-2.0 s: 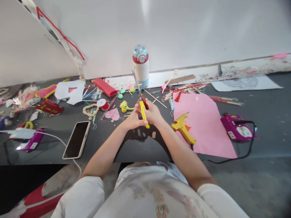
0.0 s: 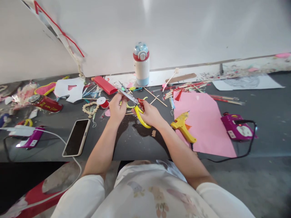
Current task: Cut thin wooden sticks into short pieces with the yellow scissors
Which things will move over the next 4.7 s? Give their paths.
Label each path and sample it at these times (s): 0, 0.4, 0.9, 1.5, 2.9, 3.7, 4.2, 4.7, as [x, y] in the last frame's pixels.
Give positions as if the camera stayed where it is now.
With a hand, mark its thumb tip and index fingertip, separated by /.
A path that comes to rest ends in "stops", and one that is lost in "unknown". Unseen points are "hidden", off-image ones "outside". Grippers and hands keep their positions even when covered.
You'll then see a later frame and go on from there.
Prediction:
yellow and red handled scissors: [136, 104] [136, 103] [136, 104] [140, 100] [146, 96] [144, 97] [143, 96] [142, 97]
left hand: [126, 97]/[127, 98] [125, 97]/[128, 99] [124, 98]/[126, 103] [132, 97]/[134, 102] [147, 108]/[145, 115] [142, 103]/[144, 114] [138, 102]/[141, 114] [138, 100]/[142, 112]
right hand: [134, 111]/[139, 108] [134, 112]/[139, 108] [133, 113]/[139, 108] [138, 106]/[143, 105] [143, 101]/[149, 101] [148, 96]/[148, 102] [148, 97]/[147, 102] [142, 101]/[144, 103]

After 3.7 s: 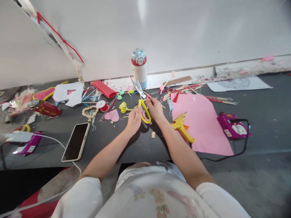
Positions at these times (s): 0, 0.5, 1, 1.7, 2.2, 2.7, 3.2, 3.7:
yellow and red handled scissors: [143, 99] [142, 98] [141, 99] [133, 106] stops
left hand: [141, 105]/[144, 116] [137, 104]/[140, 116] [137, 102]/[141, 114] [124, 98]/[124, 95] [122, 98]/[124, 100] [120, 97]/[123, 100] [124, 99]/[127, 101] [124, 99]/[126, 101]
right hand: [147, 98]/[147, 104] [147, 99]/[146, 104] [141, 104]/[143, 106] [133, 117]/[134, 112] [132, 117]/[133, 115] [134, 115]/[132, 116] [134, 114]/[132, 115] [131, 114]/[134, 115]

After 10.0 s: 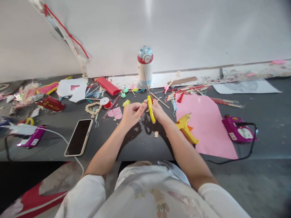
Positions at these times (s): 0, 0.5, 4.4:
yellow and red handled scissors: [149, 97] [140, 103] hidden
left hand: [146, 105]/[142, 115] [133, 98]/[132, 93] [135, 98]/[133, 93]
right hand: [144, 102]/[148, 104] [137, 109]/[139, 112] unknown

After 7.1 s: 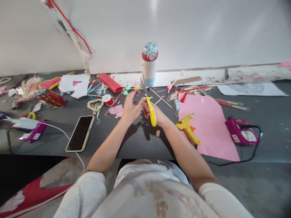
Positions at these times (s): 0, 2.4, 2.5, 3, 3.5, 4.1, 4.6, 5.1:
yellow and red handled scissors: [147, 97] [144, 98] [145, 97] [140, 101] [139, 102] [139, 102] [138, 104] [137, 104]
left hand: [145, 98]/[139, 90] [144, 104]/[141, 93] [138, 99]/[136, 91] [134, 95]/[134, 94] [134, 95]/[133, 95] [132, 94]/[133, 94] [133, 95]/[132, 97] [134, 94]/[135, 95]
right hand: [144, 103]/[143, 107] [144, 102]/[148, 109] [145, 101]/[147, 108] [139, 113]/[141, 113] unknown

